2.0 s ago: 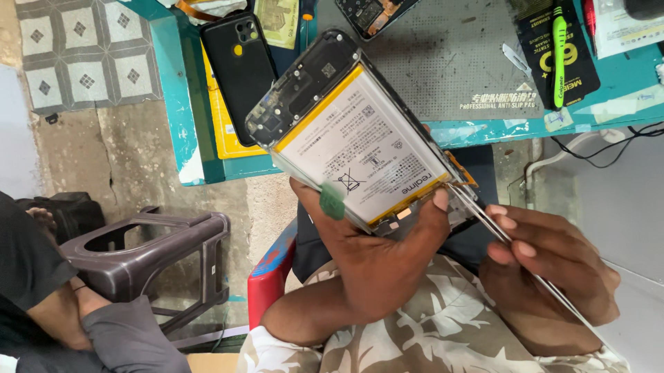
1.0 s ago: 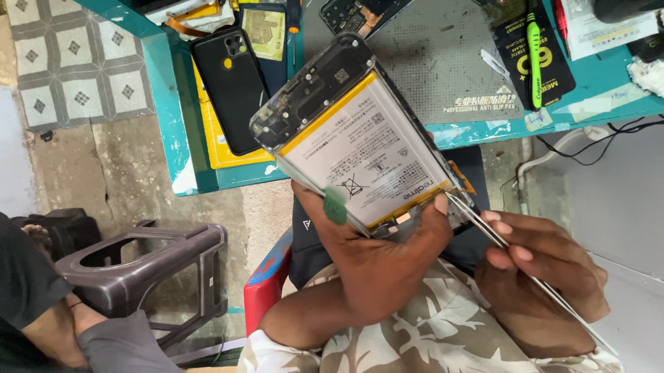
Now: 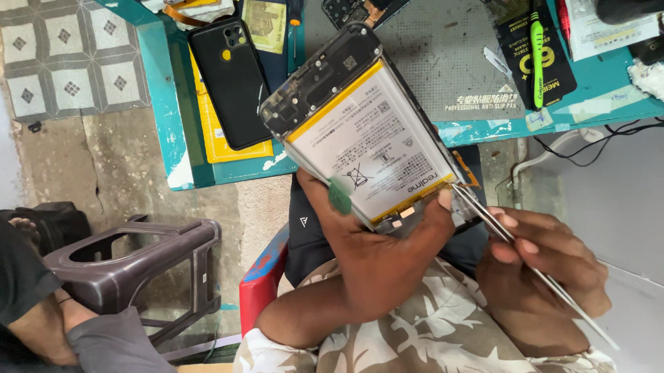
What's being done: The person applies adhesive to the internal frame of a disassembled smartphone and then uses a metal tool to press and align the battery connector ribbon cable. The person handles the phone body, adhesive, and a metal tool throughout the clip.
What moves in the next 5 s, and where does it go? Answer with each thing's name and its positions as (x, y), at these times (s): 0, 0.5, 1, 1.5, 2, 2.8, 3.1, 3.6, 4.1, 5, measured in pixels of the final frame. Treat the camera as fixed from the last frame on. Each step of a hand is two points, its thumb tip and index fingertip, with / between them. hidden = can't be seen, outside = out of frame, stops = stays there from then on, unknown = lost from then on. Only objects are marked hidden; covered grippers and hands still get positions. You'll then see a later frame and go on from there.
disassembled phone frame with white battery: (366, 140) (364, 140) (359, 142) (351, 139) (217, 197) (300, 159) (342, 164) (346, 168) (339, 165) (306, 165)
metal tweezers: (532, 264) (530, 267) (523, 262) (521, 250) (450, 78) (465, 61) stops
small glue bottle: hidden hidden hidden hidden (303, 73) (332, 99) (374, 151) (382, 152) (378, 149) (335, 148)
blue glue bottle cap: hidden hidden hidden hidden (330, 56) (371, 77) (391, 149) (396, 154) (402, 140) (407, 40)
left hand: (443, 198)/(336, 141) (438, 198)/(319, 141) (435, 195)/(329, 140) (414, 186)/(319, 136) (262, 213)/(220, 182) (340, 187)/(283, 143) (375, 199)/(333, 144) (379, 205)/(359, 172) (370, 200)/(354, 172) (338, 203)/(328, 167)
right hand: (491, 231)/(535, 244) (487, 234)/(523, 243) (483, 231)/(517, 237) (504, 238)/(539, 238) (459, 75)/(439, 46) (367, 86)/(377, 70) (389, 156)/(400, 144) (388, 166)/(400, 150) (393, 157)/(397, 130) (355, 164)/(354, 133)

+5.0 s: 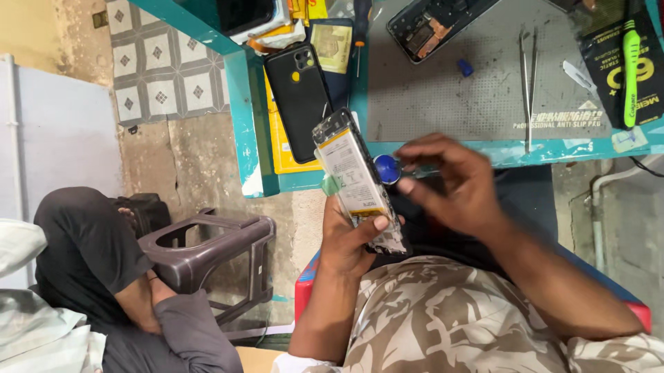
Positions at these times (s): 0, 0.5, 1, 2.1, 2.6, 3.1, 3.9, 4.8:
disassembled phone frame with white battery: (356, 181) (363, 176) (349, 176) (380, 197) (378, 198) (376, 197) stops
small glue bottle: (386, 169) (393, 162) (380, 160) (432, 184) (429, 185) (425, 186) (422, 186) (416, 187)
blue glue bottle cap: (465, 67) (465, 67) (464, 69) (503, 173) (494, 174) (485, 175) (481, 175) (436, 186)
left hand: (385, 220)/(377, 183) (398, 218)/(390, 181) (393, 214)/(373, 184) (430, 245)/(409, 195) (426, 246)/(397, 197) (423, 242)/(392, 196) (421, 242)/(388, 195) (414, 236)/(373, 186)
right hand: (404, 184)/(405, 154) (415, 191)/(414, 167) (454, 74)/(466, 63) (495, 179)/(504, 166) (488, 179)/(497, 166) (482, 178)/(488, 165) (478, 178)/(481, 165) (430, 191)/(438, 181)

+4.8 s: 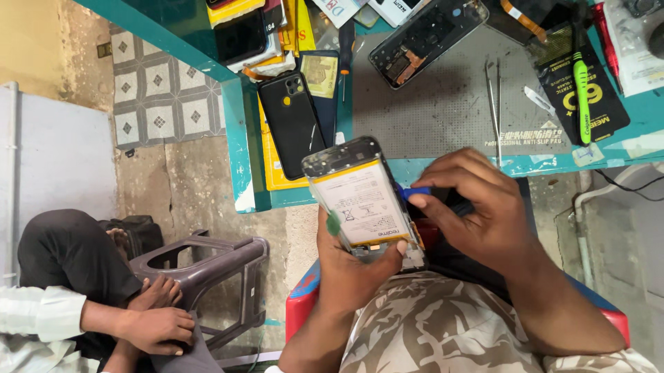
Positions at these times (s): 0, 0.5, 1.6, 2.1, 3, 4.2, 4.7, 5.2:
disassembled phone frame with white battery: (362, 204) (361, 197) (316, 197) (317, 210) (307, 221) (321, 237) (323, 241) (320, 236)
small glue bottle: (400, 194) (392, 192) (391, 94) stops
blue glue bottle cap: (418, 192) (401, 191) (418, 102) stops
left hand: (403, 243)/(363, 195) (389, 231)/(352, 183) (375, 227)/(341, 189) (379, 236)/(347, 199) (373, 242)/(347, 211) (361, 256)/(318, 230) (356, 257)/(316, 227) (358, 243)/(317, 224)
right hand: (415, 199)/(422, 189) (402, 192)/(412, 192) (401, 229)/(413, 208) (394, 230)/(400, 217) (391, 245)/(386, 229) (386, 281)/(380, 264) (381, 284)/(387, 266) (388, 267)/(385, 255)

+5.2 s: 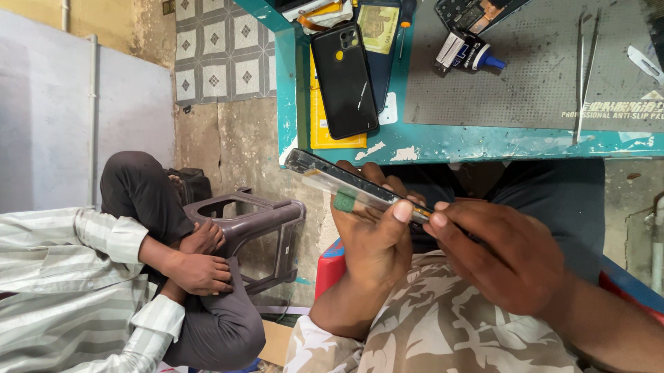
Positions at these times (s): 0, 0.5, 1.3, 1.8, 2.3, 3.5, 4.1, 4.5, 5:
disassembled phone frame with white battery: (368, 194) (371, 196) (373, 198) (376, 200) (391, 214) (388, 214) (496, 266) (531, 290) (662, 309)
left hand: (409, 204)/(366, 183) (412, 215)/(367, 184) (407, 216)/(367, 183) (417, 222)/(372, 186) (419, 238)/(380, 194) (409, 236)/(377, 193) (438, 267)/(426, 201) (519, 274)/(530, 246) (632, 311)/outside
right hand: (435, 236)/(436, 219) (429, 245)/(444, 230) (437, 248)/(451, 232) (440, 253)/(452, 236) (443, 260)/(444, 242) (439, 264)/(435, 238) (566, 261)/(562, 250) (578, 294)/(570, 282) outside

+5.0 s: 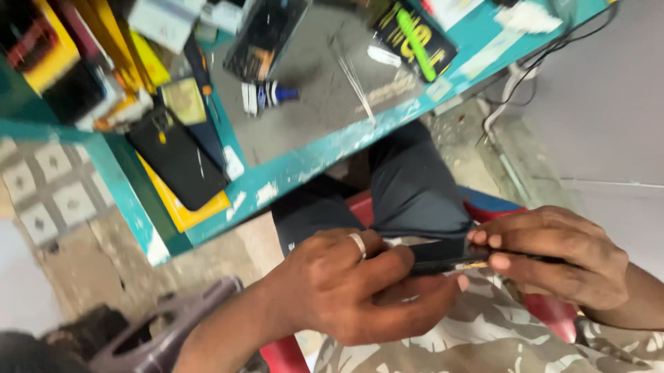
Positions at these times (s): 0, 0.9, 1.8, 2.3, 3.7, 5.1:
disassembled phone frame with white battery: (451, 257) (445, 250) (441, 264) (442, 263) (442, 251) (418, 280)
left hand: (429, 271)/(457, 287) (392, 266)/(444, 261) (403, 282)/(446, 278) (395, 278)/(442, 279) (385, 271)/(440, 260) (412, 283)/(420, 280)
right hand: (491, 267)/(493, 251) (483, 262)/(477, 249) (490, 281)/(482, 266) (488, 281)/(495, 272) (469, 267)/(477, 242) (432, 287)/(427, 278)

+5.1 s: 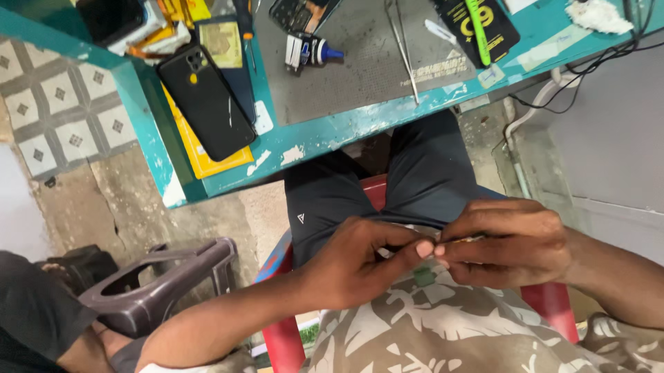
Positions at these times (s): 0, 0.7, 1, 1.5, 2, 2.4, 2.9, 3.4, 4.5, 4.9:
disassembled phone frame with white battery: (432, 249) (444, 258) (460, 216) (464, 208) (463, 203) (444, 166) (408, 124) (404, 134) (390, 156) (384, 160)
left hand: (426, 251)/(433, 249) (435, 260)/(451, 245) (452, 239)/(454, 184) (461, 231)/(468, 171) (459, 224)/(458, 163) (428, 177)/(430, 108) (415, 162)/(370, 90) (405, 169)/(376, 96) (365, 173)/(349, 117) (361, 172)/(343, 130)
right hand: (445, 257)/(444, 246) (446, 262)/(465, 248) (466, 225)/(467, 192) (477, 214)/(498, 181) (489, 196)/(507, 173) (509, 203)/(542, 97) (429, 182)/(433, 153) (454, 169)/(434, 145) (439, 194)/(415, 171) (434, 186)/(427, 154)

